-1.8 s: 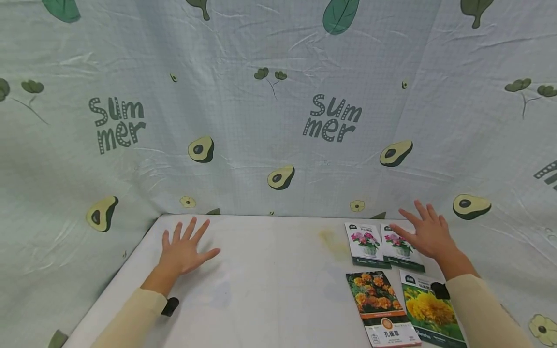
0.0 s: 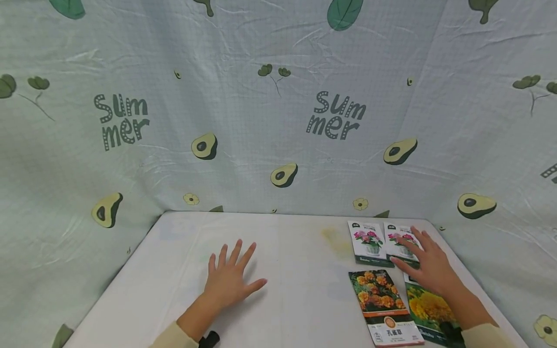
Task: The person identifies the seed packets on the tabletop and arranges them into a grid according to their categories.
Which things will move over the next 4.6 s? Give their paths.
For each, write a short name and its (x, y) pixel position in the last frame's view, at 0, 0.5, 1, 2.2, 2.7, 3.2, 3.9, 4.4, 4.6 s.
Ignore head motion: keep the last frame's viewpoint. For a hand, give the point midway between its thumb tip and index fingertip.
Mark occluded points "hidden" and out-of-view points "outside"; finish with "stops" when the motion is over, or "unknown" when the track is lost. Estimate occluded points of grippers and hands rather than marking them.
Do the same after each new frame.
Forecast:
left hand: (257, 261) (282, 270) (303, 280) (362, 303) (370, 300) (380, 308) (390, 310) (392, 304) (395, 302)
right hand: (392, 250) (393, 259) (396, 268) (408, 286) (408, 293) stops

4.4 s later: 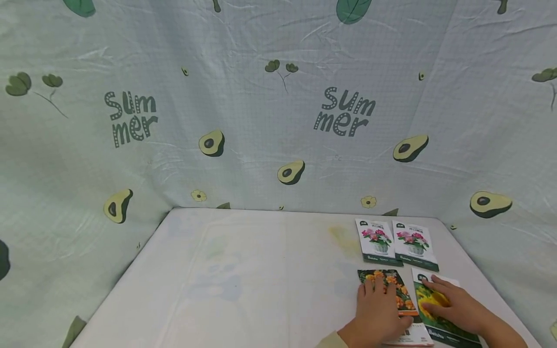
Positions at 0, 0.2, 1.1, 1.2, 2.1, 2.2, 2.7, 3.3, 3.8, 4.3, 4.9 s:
orange marigold seed packet: (393, 304) (393, 305) (391, 304) (389, 305) (378, 303) (376, 304) (369, 301) (365, 300) (359, 300) (352, 301) (343, 301)
left hand: (400, 303) (404, 302) (406, 306) (405, 307) (393, 304) (390, 303) (384, 300) (382, 301) (376, 301) (369, 303) (361, 301)

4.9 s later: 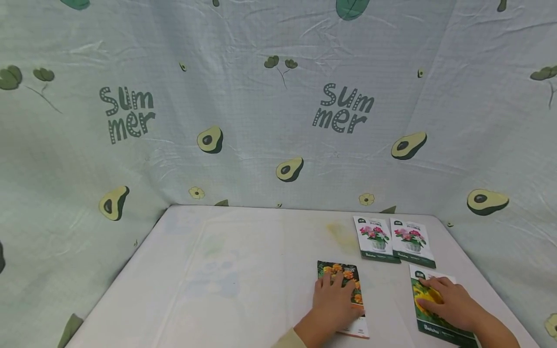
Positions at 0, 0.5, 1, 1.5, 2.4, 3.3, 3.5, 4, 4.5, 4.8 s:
orange marigold seed packet: (341, 298) (336, 297) (330, 298) (326, 299) (319, 300) (305, 301) (302, 301) (297, 302) (293, 302) (288, 302)
left hand: (358, 298) (353, 299) (347, 298) (342, 299) (336, 299) (322, 300) (319, 300) (316, 301) (310, 300) (306, 300)

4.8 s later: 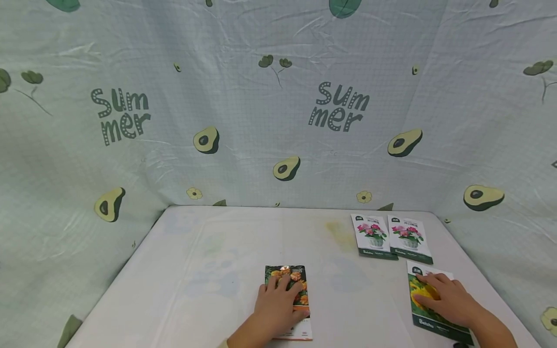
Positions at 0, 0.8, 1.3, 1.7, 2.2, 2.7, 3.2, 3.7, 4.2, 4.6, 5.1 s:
yellow sunflower seed packet: (437, 301) (437, 301) (437, 301) (435, 302) (434, 301) (431, 301) (424, 301) (417, 302) (412, 302) (406, 301) (400, 301)
left hand: (304, 299) (297, 302) stops
right hand: (410, 288) (410, 287) (410, 287) (409, 289) (407, 289) (404, 288) (397, 289) (391, 291) (386, 291) (380, 291) (375, 291)

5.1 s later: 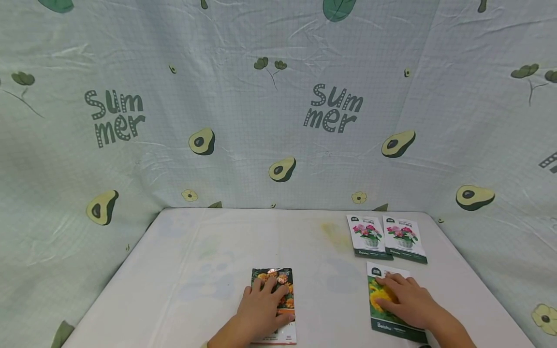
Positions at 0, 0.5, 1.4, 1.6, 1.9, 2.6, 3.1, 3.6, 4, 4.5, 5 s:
yellow sunflower seed packet: (395, 301) (390, 300) (379, 300) (376, 300) (371, 300) (362, 300) (359, 300) (356, 300) (350, 300) (346, 302) (341, 302)
right hand: (370, 291) (364, 292) (355, 294) (351, 294) (347, 294) (339, 295) (335, 295) (332, 295) (326, 295) (321, 296) (316, 297)

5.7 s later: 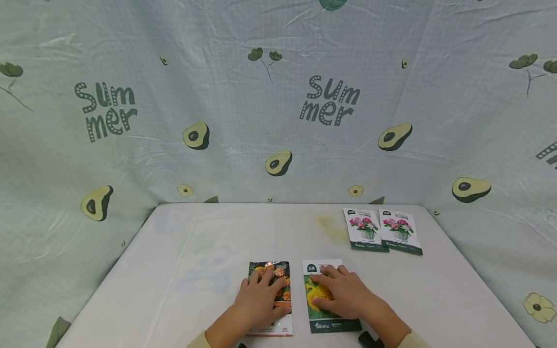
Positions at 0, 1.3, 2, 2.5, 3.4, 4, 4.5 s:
right hand: (307, 291) (305, 291) (304, 288) (317, 266) (338, 228) (343, 221) (346, 216)

